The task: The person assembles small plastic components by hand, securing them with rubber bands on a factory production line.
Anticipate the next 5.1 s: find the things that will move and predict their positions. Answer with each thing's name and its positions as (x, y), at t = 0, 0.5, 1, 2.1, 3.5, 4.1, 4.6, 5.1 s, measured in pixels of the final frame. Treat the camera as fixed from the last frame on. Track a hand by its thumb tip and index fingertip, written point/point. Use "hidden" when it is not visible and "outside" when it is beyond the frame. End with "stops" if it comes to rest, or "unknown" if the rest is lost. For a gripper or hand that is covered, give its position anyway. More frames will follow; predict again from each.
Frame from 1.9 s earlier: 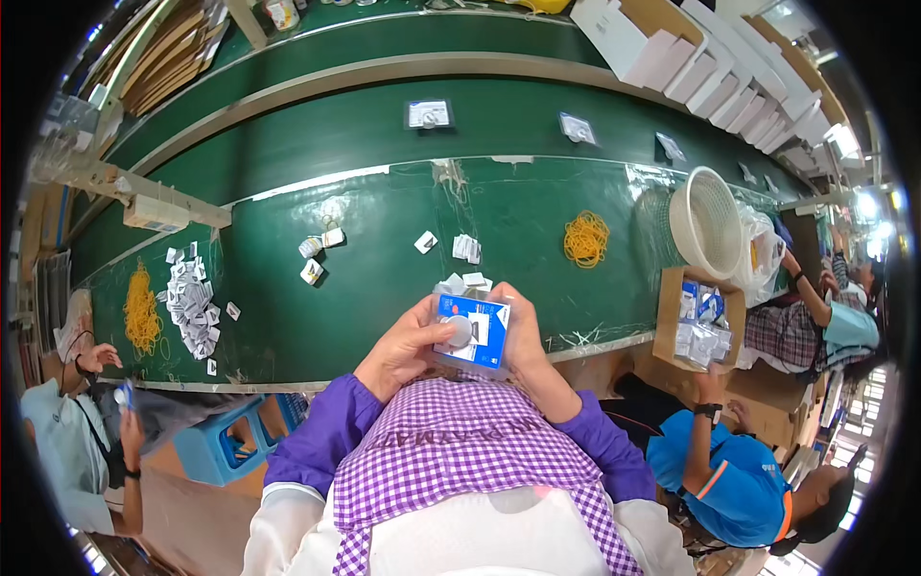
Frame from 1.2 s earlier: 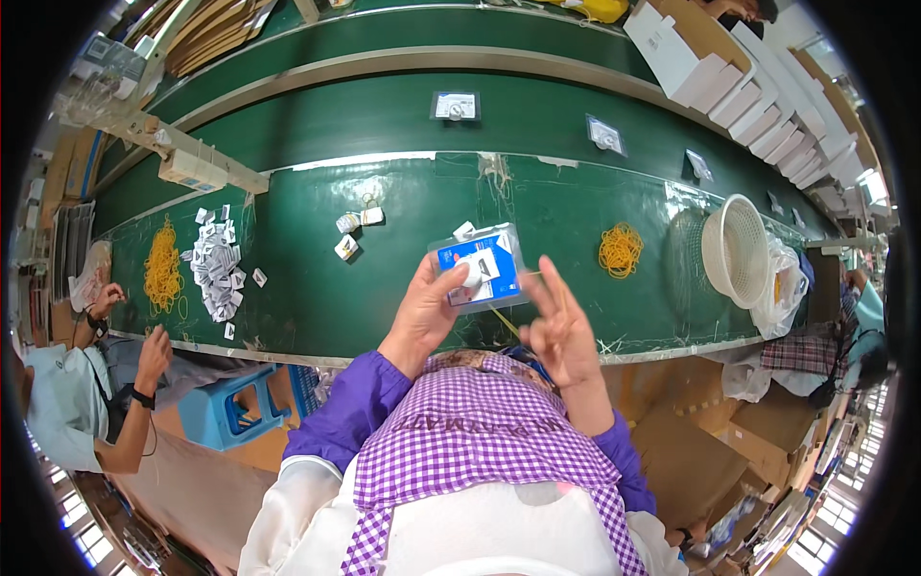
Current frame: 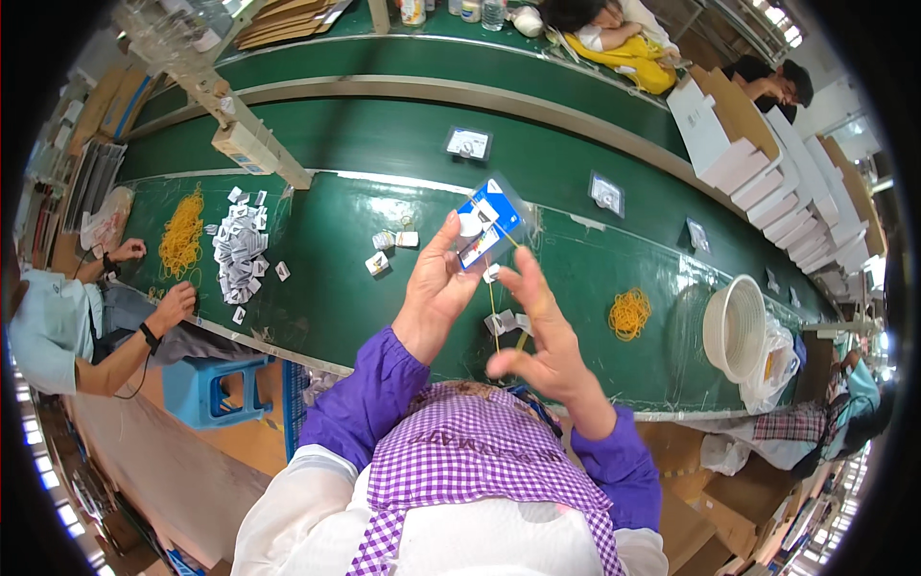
blue blister pack: (489, 223) (513, 303) (501, 286) hidden hidden hidden hidden hidden
bundle of small white cards: (377, 264) (377, 264) (377, 264) (377, 265) (523, 327) (521, 322) (501, 302) (490, 293)
bundle of small white cards: (384, 240) (384, 240) (384, 240) (384, 240) (384, 240) (384, 240) (388, 249) (392, 257)
small white card: (484, 215) (495, 250) (505, 285) hidden hidden hidden hidden hidden
yellow rubber band: (495, 305) (498, 283) (500, 266) hidden hidden hidden hidden hidden
left hand: (452, 215)/(467, 215) (501, 339)/(516, 290) (488, 285)/(482, 271) (384, 276)/(368, 254) (459, 340)/(451, 313) (473, 328)/(473, 310) (408, 256)/(392, 223) (402, 269)/(394, 250)
right hand: (490, 364)/(521, 266) (580, 305)/(529, 283) (511, 317)/(505, 315) (492, 347)/(488, 345) (525, 333)/(513, 341) (537, 319)/(528, 331) (500, 302)/(514, 320) (486, 307)/(505, 289)

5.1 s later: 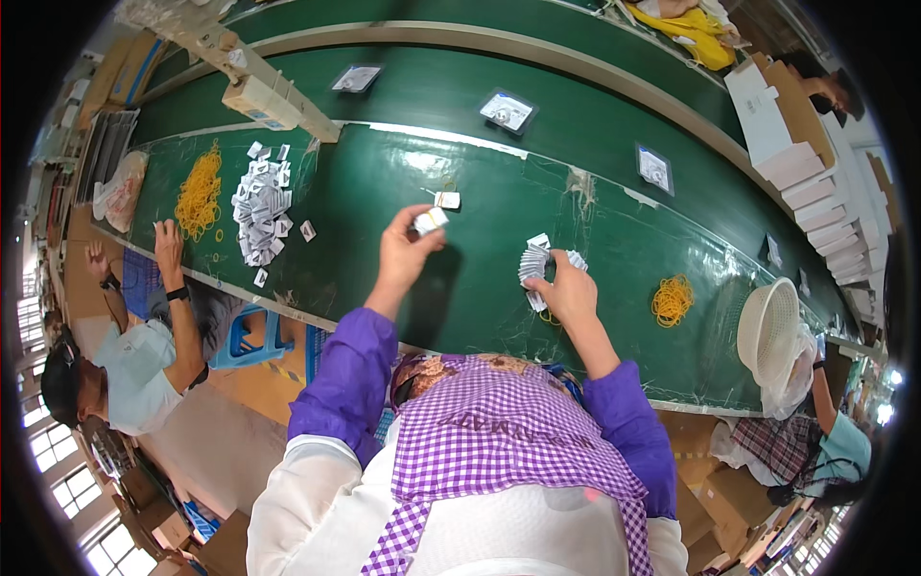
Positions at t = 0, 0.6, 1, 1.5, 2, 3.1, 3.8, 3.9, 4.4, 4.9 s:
blue blister pack: (655, 170) (655, 170) (655, 170) (655, 170) (655, 170) (655, 170) (655, 170) (655, 170) (655, 170) (569, 154)
bundle of small white cards: (430, 220) (513, 306) (524, 329) (523, 343) (562, 287) (537, 277) hidden hidden hidden hidden
left hand: (441, 233)/(433, 211) (528, 322)/(526, 298) (528, 346)/(530, 318) (533, 355)/(533, 338) (502, 273)/(498, 253) (530, 292)/(534, 266) (467, 221)/(456, 207) (493, 198)/(484, 170) (501, 144)/(471, 136) (529, 153)/(535, 149)
right hand: (529, 279)/(550, 261) (523, 295)/(520, 299) (539, 324)/(535, 324) (538, 333)/(526, 337) (569, 286)/(567, 296) (544, 262)/(532, 275) (562, 292)/(572, 276) (570, 292)/(580, 279) (575, 296)/(579, 284) (591, 266)/(592, 253)

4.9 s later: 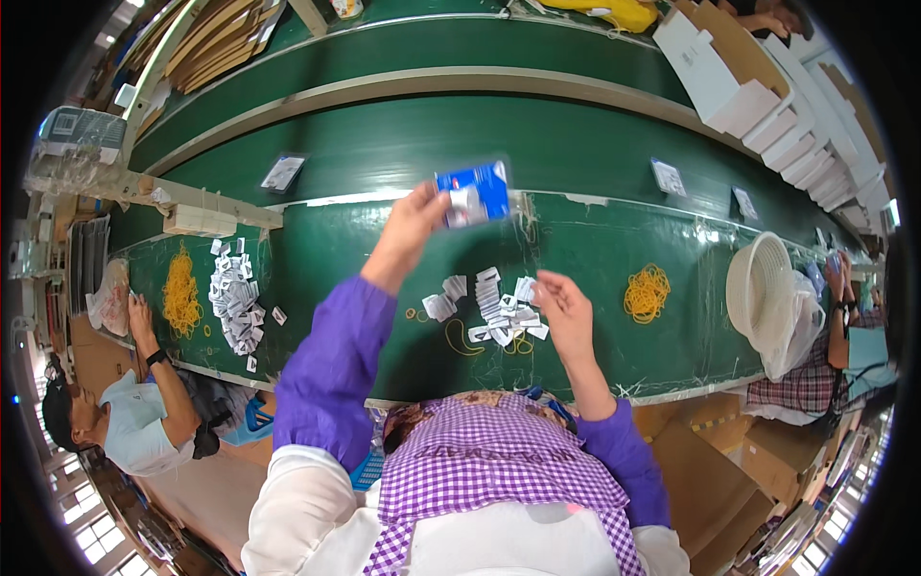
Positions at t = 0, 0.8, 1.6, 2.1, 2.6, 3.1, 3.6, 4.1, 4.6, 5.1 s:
blue blister pack: (473, 194) (458, 384) (464, 387) (466, 407) (473, 417) (488, 417) (494, 408) (487, 409) (483, 402) (477, 391)
small white card: hidden (537, 334) (526, 348) (513, 377) (499, 378) (510, 374) (509, 366) (504, 374) (497, 369) (494, 363)
left hand: (447, 196)/(455, 187) (440, 367)/(438, 352) (437, 362)/(457, 344) (450, 373)/(473, 351) (464, 378)/(479, 352) (481, 381)/(491, 355) (487, 372)/(496, 347) (484, 379)/(495, 355) (474, 372)/(481, 345) (472, 369)/(476, 342)
right hand: (540, 290)/(540, 275) (492, 360)/(492, 356) (541, 358)/(540, 345) (544, 384)/(533, 379) (529, 400)/(521, 390) (520, 392)/(524, 373) (516, 383)/(520, 349) (516, 397)/(510, 357) (526, 393)/(529, 324) (522, 379)/(517, 365)

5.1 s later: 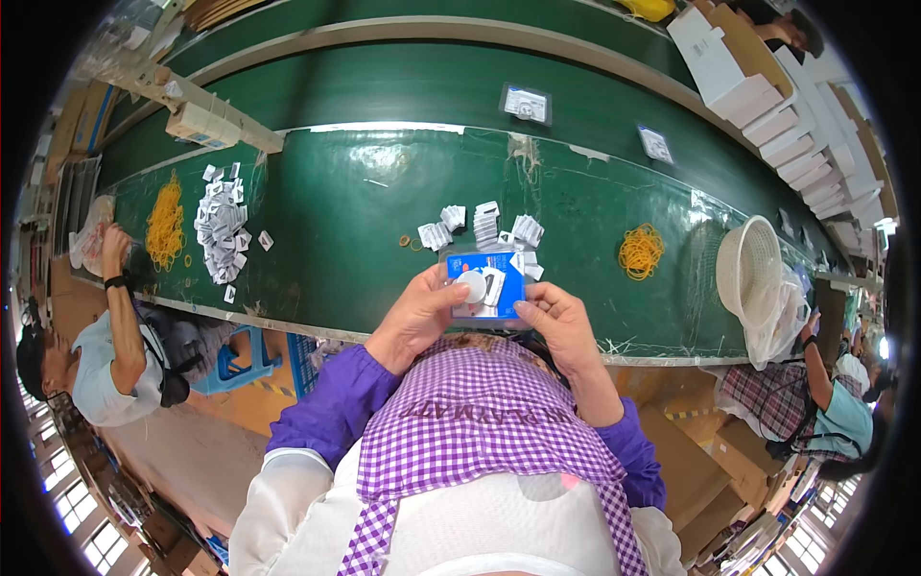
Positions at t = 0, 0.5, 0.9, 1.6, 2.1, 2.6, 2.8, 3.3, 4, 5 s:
blue blister pack: (485, 287) (468, 287) (475, 289) (492, 300) (518, 304) (476, 243) (483, 226) (451, 178) (427, 292) hidden
blue blister pack: (655, 144) (655, 144) (655, 144) (655, 144) (655, 144) (655, 144) (655, 144) (655, 144) (655, 144) (492, 253)
small white card: (492, 287) (469, 285) (477, 288) (495, 300) (522, 303) (479, 241) (485, 224) (450, 173) hidden hidden
yellow rubber band: hidden hidden (631, 270) (626, 247) (596, 249) (551, 254) (556, 230) (489, 201) hidden hidden
left hand: (469, 290)/(473, 267) (450, 282)/(451, 266) (457, 285)/(458, 270) (472, 298)/(479, 275) (495, 299)/(515, 274) (450, 242)/(467, 231) (458, 228)/(464, 222) (433, 190)/(438, 177) (423, 304)/(423, 268) (485, 280)/(491, 211)
right hand: (519, 307)/(514, 295) (627, 269)/(635, 272) (628, 271)/(629, 273) (635, 257)/(634, 257) (566, 269)/(571, 272) (602, 286)/(582, 249) (562, 277)/(570, 215) (581, 302)/(537, 216) (532, 199)/(530, 173) (505, 250)/(503, 243)

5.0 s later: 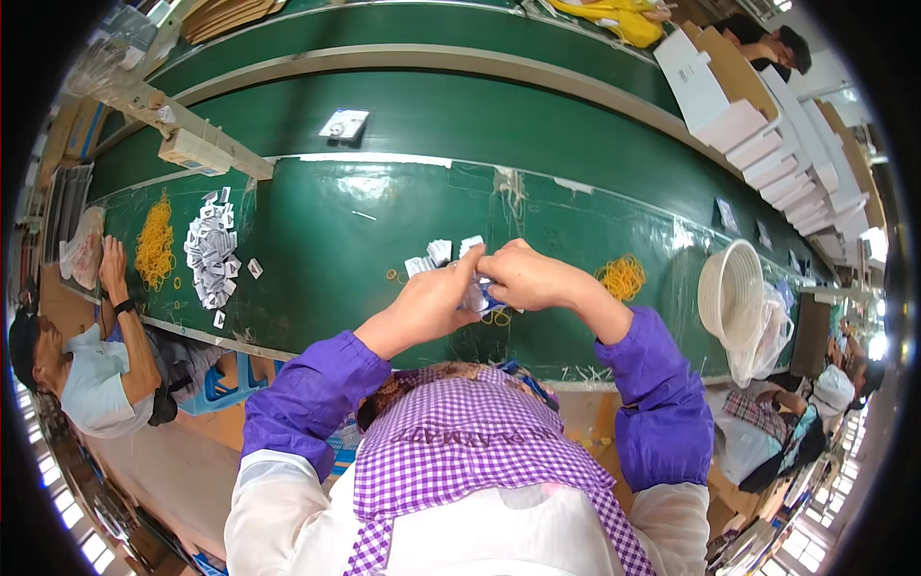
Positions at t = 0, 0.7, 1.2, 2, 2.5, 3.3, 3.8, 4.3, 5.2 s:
blue blister pack: (482, 295) (442, 313) (455, 297) (478, 302) (481, 311) (495, 324) (482, 321) (443, 317) (471, 313)
small white card: hidden hidden (508, 304) (499, 316) (504, 319) (490, 338) (485, 335) (452, 324) (484, 322)
left hand: (474, 316)/(481, 250) (424, 309)/(430, 309) (430, 303)/(439, 299) (449, 311)/(455, 301) (457, 321)/(462, 302) (470, 336)/(471, 315) (466, 339)/(461, 304) (438, 329)/(437, 306) (471, 330)/(463, 297)
right hand: (494, 288)/(492, 280) (513, 301)/(515, 290) (518, 305)/(516, 306) (510, 317)/(513, 309) (519, 335)/(514, 305) (502, 356)/(502, 321) (521, 372)/(529, 283) (532, 341)/(529, 320) (621, 293)/(622, 290)

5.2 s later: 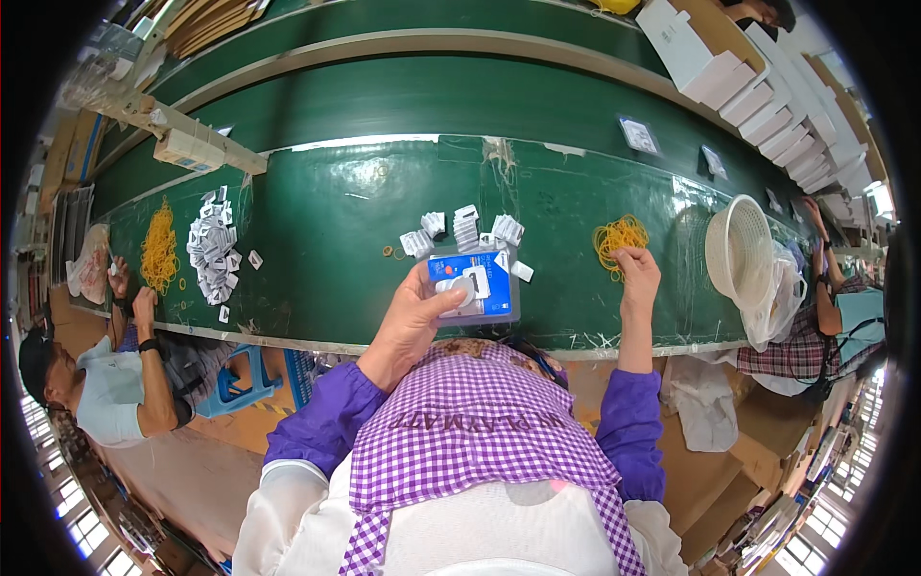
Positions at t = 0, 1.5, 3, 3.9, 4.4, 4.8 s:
blue blister pack: (472, 287) (460, 232) (441, 291) hidden hidden hidden
blue blister pack: (638, 135) (638, 135) (638, 135) (495, 127) (468, 248) (438, 282)
small white card: (476, 282) (463, 230) (445, 286) hidden hidden hidden
yellow rubber band: (616, 256) (482, 314) (444, 293) hidden hidden hidden
left hand: (463, 290)/(454, 260) (447, 226)/(447, 222) (428, 293)/(422, 264) (357, 289)/(341, 257) (469, 276)/(462, 212) (433, 274)/(432, 261)
right hand: (622, 251)/(623, 249) (463, 379)/(471, 268) (474, 276)/(472, 250) (521, 145)/(515, 137) (476, 250)/(468, 245) (516, 276)/(523, 269)

